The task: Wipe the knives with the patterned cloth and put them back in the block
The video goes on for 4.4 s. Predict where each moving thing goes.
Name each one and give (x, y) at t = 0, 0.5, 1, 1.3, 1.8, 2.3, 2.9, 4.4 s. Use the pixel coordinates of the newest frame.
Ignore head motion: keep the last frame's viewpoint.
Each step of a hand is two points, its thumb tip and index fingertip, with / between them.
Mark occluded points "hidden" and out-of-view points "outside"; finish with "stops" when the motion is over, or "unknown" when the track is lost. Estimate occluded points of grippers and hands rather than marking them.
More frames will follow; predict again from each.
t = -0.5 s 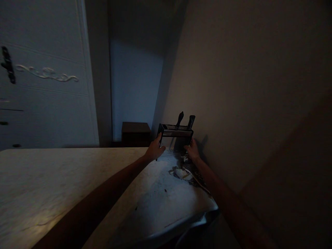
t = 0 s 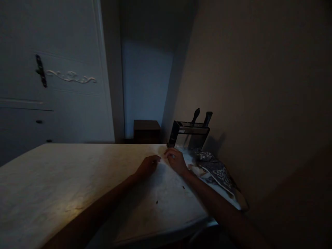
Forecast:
left hand: (157, 163)/(162, 160) (138, 165)/(144, 163) (141, 169)/(146, 168) (140, 167)/(145, 165) (142, 163)/(144, 161) (143, 168)/(146, 168) (144, 169)/(147, 166) (143, 163)/(141, 167)
right hand: (170, 156)/(165, 158) (152, 165)/(146, 167) (151, 169)/(145, 172) (151, 168)/(145, 170) (145, 164)/(144, 166) (147, 165)/(145, 168) (152, 163)/(151, 165) (209, 134)/(208, 133)

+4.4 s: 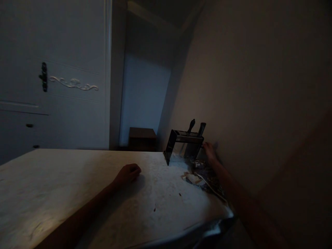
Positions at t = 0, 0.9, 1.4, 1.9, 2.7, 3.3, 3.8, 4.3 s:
black and clear knife block: (184, 147) (180, 147) (157, 148) (113, 147) (50, 150) (33, 149) (41, 149) (41, 149)
steel cleaver with dark handle: (196, 144) (192, 144) (169, 144) (126, 144) (65, 141) (49, 140) (55, 139) (55, 139)
left hand: (141, 170)/(139, 175) (142, 169)/(140, 174) (135, 157)/(132, 153) (92, 147)/(82, 142) (26, 150)/(4, 140) (2, 158)/(1, 147) (34, 177)/(38, 175) (121, 170)/(116, 174)
right hand: (203, 144)/(202, 142) (195, 148)/(193, 150) (173, 150)/(171, 150) (133, 152)/(133, 151) (81, 154)/(84, 152) (67, 164)/(67, 157) (109, 167)/(108, 168) (193, 156)/(194, 157)

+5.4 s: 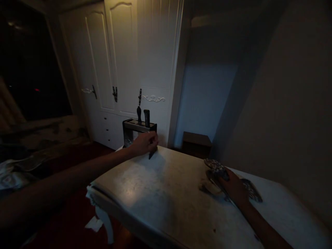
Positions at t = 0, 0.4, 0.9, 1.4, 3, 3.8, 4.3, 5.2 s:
steel cleaver with dark handle: (147, 128) (147, 128) (144, 134) (144, 133) (210, 150) (215, 163) (208, 163) (194, 154)
patterned cloth: (239, 191) (221, 181) (221, 182) (220, 183) (215, 187) (211, 198) (215, 199) (222, 179)
left hand: (157, 147)/(155, 148) (146, 117)/(144, 104) (150, 117)/(146, 113) (151, 115)/(146, 113) (193, 142)/(190, 142) (198, 189)/(202, 184) (191, 179)/(190, 177) (189, 171)/(188, 173)

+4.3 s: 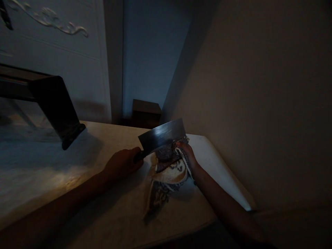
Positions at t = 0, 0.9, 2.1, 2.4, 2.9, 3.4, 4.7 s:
steel cleaver with dark handle: (161, 136) (145, 129) (157, 131) (155, 132) (153, 130) (149, 129) hidden
patterned cloth: (167, 172) (173, 150) (159, 155) (157, 152) (158, 155) (160, 157) (167, 157)
left hand: (141, 161)/(141, 159) (139, 152)/(137, 155) (143, 158)/(140, 156) (143, 158)/(139, 156) (142, 157)/(138, 156) (139, 155)/(137, 154) unknown
right hand: (177, 142)/(175, 143) (183, 144)/(190, 134) (157, 150)/(150, 138) (161, 145)/(155, 131) (154, 155)/(146, 147) (157, 154)/(151, 146) (149, 157)/(142, 150)

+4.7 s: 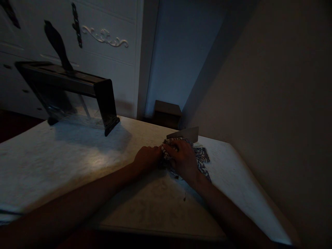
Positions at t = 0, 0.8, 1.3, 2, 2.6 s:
steel cleaver with dark handle: hidden (175, 140) (178, 140) (174, 134) (175, 130)
patterned cloth: (187, 156) (183, 155) (193, 154) (187, 154) (180, 158)
right hand: (170, 153)/(163, 145) (191, 138)/(189, 128) (202, 138)/(201, 132) (192, 142)/(191, 133) (173, 157)/(166, 148)

